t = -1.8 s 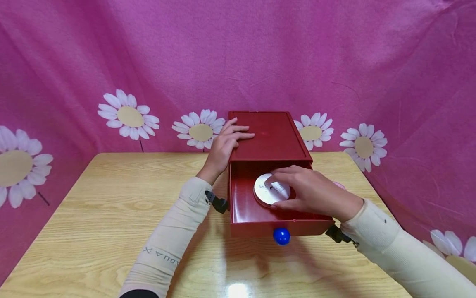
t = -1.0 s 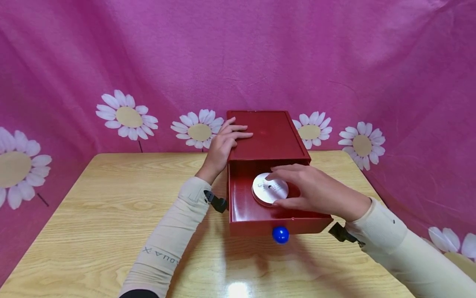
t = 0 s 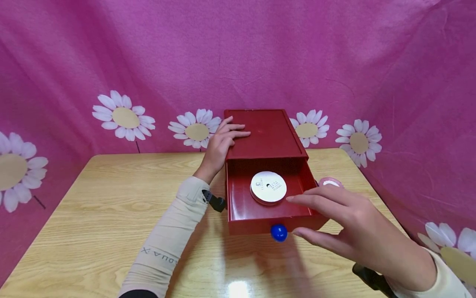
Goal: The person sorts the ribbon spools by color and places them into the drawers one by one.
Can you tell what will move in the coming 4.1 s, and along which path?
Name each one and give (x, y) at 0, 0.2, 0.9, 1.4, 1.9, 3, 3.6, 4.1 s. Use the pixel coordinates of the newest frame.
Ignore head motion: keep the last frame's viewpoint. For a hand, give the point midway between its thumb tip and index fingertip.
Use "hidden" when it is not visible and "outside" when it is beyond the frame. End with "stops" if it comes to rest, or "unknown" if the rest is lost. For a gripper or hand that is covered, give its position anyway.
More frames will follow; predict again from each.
red drawer with blue knob: (272, 201) (272, 201) (272, 201) (273, 202) (272, 200) (268, 176) (266, 170) (266, 170)
right hand: (291, 217) (287, 231) (277, 242) (275, 237) (274, 232) (269, 187) (265, 176) (265, 176)

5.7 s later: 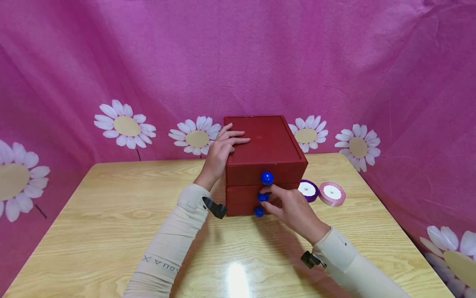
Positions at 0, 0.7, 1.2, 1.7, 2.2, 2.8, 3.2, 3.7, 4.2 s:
red drawer with blue knob: (261, 195) (263, 200) (265, 206) (267, 213) (268, 217) stops
right hand: (263, 199) (266, 212) (268, 225) (270, 241) (270, 253) (271, 257) (279, 252) (314, 201) (303, 188)

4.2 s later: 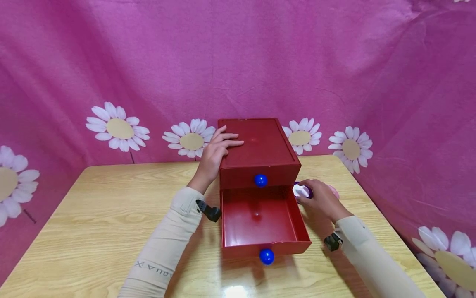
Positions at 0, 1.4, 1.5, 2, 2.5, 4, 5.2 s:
purple ribbon spool: (301, 192) (314, 193) (317, 191) (315, 188) (282, 203) (258, 217) (268, 210)
right hand: (297, 190) (309, 193) (312, 192) (315, 196) (285, 213) (260, 222) (278, 242)

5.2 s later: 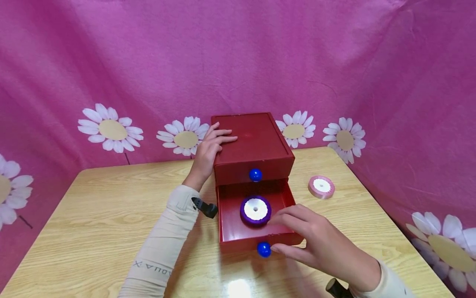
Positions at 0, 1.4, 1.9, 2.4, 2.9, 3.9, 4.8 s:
red drawer with blue knob: (260, 217) (260, 216) (260, 217) (259, 212) (258, 210) (253, 199) (253, 192)
right hand: (273, 235) (260, 252) (260, 250) (261, 238) (260, 231) (254, 204) (254, 195)

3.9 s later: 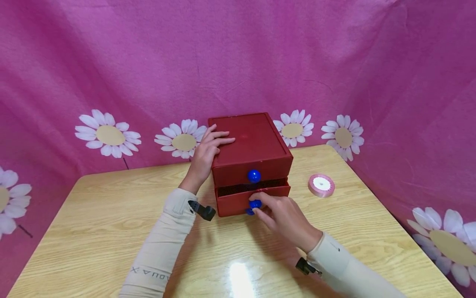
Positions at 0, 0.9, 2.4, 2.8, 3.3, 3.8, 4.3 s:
right hand: (254, 205) (253, 196) (252, 210) (252, 210) (253, 215) (257, 228) (258, 237)

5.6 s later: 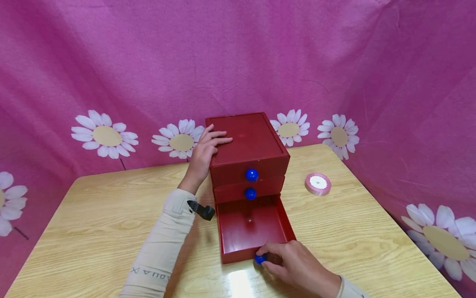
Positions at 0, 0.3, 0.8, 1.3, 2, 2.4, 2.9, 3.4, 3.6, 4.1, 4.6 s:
pink ribbon spool: (318, 184) (318, 184) (318, 184) (318, 183) (318, 183) (319, 183) (318, 187) (299, 198) (283, 206) (262, 218) (255, 226)
right hand: (261, 257) (271, 244) (301, 197) (309, 181) (311, 180) (312, 181) (312, 186) (295, 199) (281, 207) (258, 219) (252, 227)

